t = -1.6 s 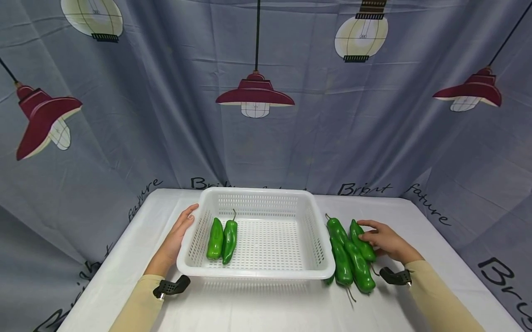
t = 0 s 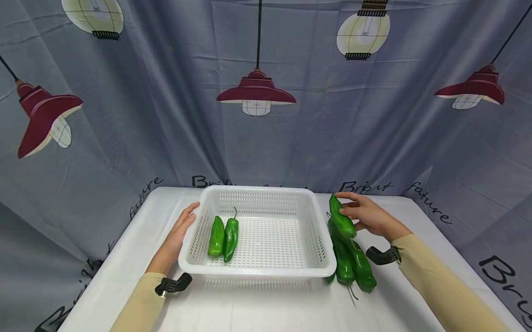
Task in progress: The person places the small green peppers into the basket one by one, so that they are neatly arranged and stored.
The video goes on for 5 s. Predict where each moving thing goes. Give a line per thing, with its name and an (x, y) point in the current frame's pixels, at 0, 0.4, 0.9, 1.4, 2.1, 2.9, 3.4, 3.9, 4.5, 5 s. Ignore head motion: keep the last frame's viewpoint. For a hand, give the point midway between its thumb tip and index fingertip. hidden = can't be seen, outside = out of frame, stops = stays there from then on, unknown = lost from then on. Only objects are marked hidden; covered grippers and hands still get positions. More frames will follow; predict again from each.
green pepper with stem: (342, 218) (328, 214) (306, 210) (281, 211) (264, 219) (256, 226) (252, 229) (248, 230) stops
right hand: (343, 202) (328, 199) (306, 195) (282, 199) (266, 207) (257, 215) (254, 218) (250, 221) stops

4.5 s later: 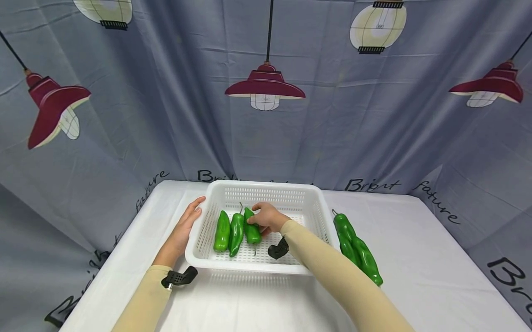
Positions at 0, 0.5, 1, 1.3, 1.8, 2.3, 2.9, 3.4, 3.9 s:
right hand: (254, 218) (255, 218) (253, 220) (253, 219) (255, 214) (276, 201) (339, 195) (377, 209) (387, 226)

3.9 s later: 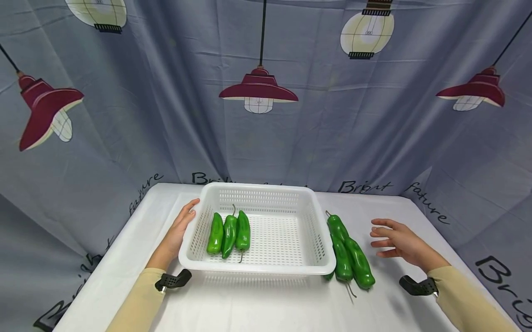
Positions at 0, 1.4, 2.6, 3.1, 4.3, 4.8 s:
blunt stemless green pepper: (360, 265) (359, 264) (359, 259) (359, 250) (348, 225) (331, 218)
right hand: (379, 226) (361, 250) (360, 243) (360, 235) (350, 207) (331, 200)

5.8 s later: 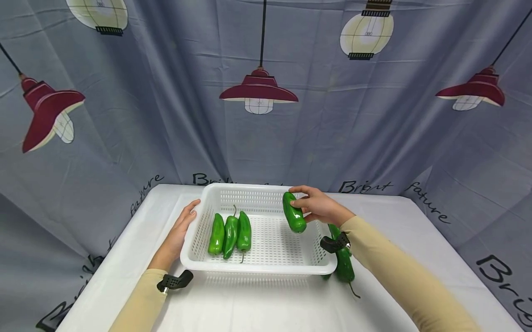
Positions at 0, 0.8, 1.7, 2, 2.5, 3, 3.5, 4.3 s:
blunt stemless green pepper: (293, 212) (270, 216) (263, 220) (262, 224) (261, 228) (261, 230) stops
right hand: (295, 197) (271, 202) (266, 208) (264, 211) (262, 215) (261, 218) stops

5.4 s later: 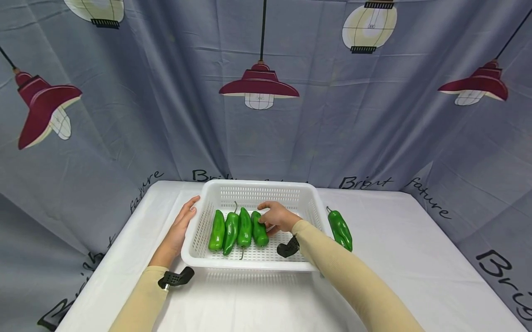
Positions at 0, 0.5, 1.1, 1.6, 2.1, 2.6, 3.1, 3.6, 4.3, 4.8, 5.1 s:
right hand: (263, 215) (263, 217) (283, 196) (333, 184) (361, 199) (365, 208) (361, 210) (358, 215) (350, 219) (341, 220) (336, 221)

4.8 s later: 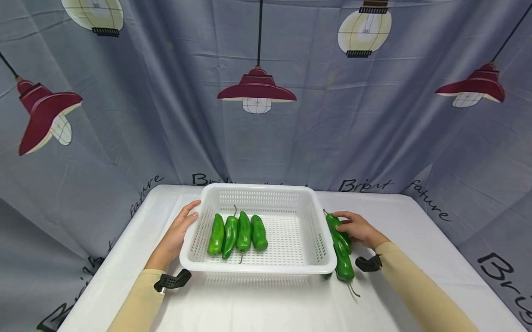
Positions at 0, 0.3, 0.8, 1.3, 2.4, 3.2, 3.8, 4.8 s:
pointed green pepper with stem: (338, 231) (337, 230) (336, 229) (337, 229) (345, 219) (330, 202) (314, 202) (288, 215)
right hand: (340, 223) (335, 224) (335, 224) (340, 222) (348, 208) (333, 190) (317, 190) (290, 206)

